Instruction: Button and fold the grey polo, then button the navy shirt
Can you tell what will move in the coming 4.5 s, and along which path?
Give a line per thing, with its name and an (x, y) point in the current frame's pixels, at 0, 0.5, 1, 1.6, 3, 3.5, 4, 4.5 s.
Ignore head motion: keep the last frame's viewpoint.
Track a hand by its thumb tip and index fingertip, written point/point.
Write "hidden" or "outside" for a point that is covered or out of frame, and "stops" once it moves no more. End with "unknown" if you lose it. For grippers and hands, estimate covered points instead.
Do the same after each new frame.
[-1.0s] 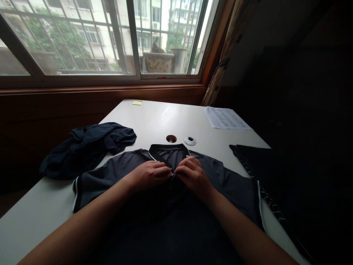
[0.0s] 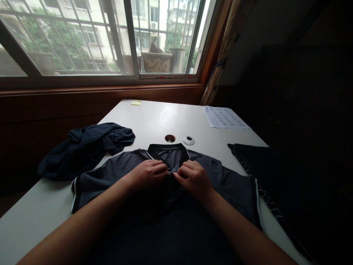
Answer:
right hand: (175, 172)/(180, 178) (173, 174)/(171, 174) (172, 176)/(170, 174) (172, 176)/(170, 174) (175, 174)/(173, 175) (175, 174)/(173, 175) (174, 175)/(173, 175) (175, 173)/(174, 172)

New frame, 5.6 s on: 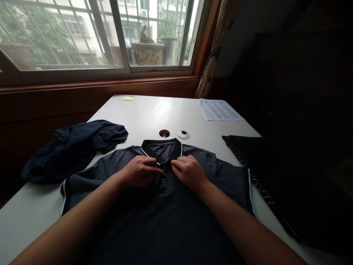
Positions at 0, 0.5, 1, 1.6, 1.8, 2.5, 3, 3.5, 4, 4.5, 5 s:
left hand: (154, 172)/(163, 174) (154, 171)/(162, 171) (155, 170)/(162, 170) (154, 169)/(162, 169) (154, 169)/(162, 169) (155, 171)/(163, 170) (155, 171)/(165, 169) (156, 173)/(165, 171) (157, 173)/(163, 172) (151, 162)/(160, 155) (153, 154)/(156, 154)

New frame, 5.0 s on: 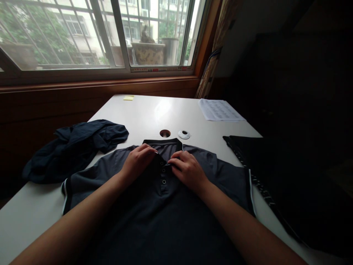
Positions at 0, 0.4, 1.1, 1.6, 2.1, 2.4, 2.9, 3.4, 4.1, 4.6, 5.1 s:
left hand: (154, 154)/(157, 154) (155, 154)/(159, 150) (162, 165)/(164, 164) (160, 165)/(162, 165) (162, 165)/(161, 166) (163, 166)/(164, 166) (163, 167)/(165, 165) (163, 167)/(165, 166) (163, 163)/(163, 162) stops

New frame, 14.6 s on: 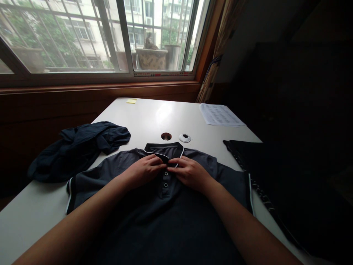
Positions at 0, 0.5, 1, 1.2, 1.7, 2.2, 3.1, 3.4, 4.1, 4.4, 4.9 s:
left hand: (161, 170)/(167, 167) (161, 168)/(166, 168) (162, 167)/(167, 166) (162, 167)/(167, 165) (164, 166)/(162, 168) (164, 164)/(162, 166) (164, 163)/(160, 166) (164, 163)/(162, 165) (165, 164)/(165, 160) (164, 161)/(166, 157) (163, 157)/(163, 156)
right hand: (176, 172)/(167, 171) (176, 172)/(167, 170) (177, 171)/(166, 169) (177, 171)/(166, 169) (177, 171)/(167, 169) (176, 170)/(167, 166) (175, 171)/(166, 167) (175, 170)/(166, 166) (177, 165)/(170, 161) (179, 163)/(171, 158) (179, 162)/(173, 155)

